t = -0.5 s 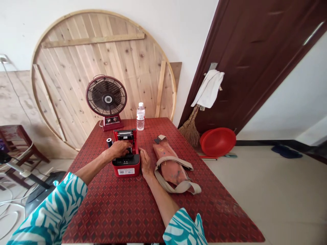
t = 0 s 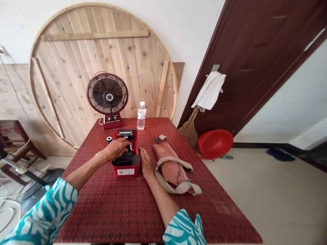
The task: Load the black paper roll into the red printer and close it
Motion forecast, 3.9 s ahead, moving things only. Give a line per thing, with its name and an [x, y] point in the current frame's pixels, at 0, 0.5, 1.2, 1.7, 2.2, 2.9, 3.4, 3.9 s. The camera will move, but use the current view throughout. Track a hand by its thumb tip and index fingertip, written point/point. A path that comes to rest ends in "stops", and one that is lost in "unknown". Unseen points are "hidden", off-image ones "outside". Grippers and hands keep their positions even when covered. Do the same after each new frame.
black paper roll with loose tail: [128, 148] [96, 152] [100, 151] stops
black paper roll: [109, 140] [109, 140] [111, 141] [117, 142] hidden hidden hidden hidden
left hand: [127, 149]/[132, 145] [99, 147]/[97, 144] [109, 142]/[110, 139] [115, 142]/[116, 134] [128, 151]/[133, 146] [124, 160]/[127, 157] [126, 166]/[126, 158] [126, 165]/[118, 145]
right hand: [141, 151]/[137, 148] [141, 151]/[137, 149] [140, 152]/[136, 149] [140, 152]/[136, 148] [140, 152]/[136, 148] [140, 152]/[136, 149] [141, 132]/[139, 129] [142, 150]/[136, 145]

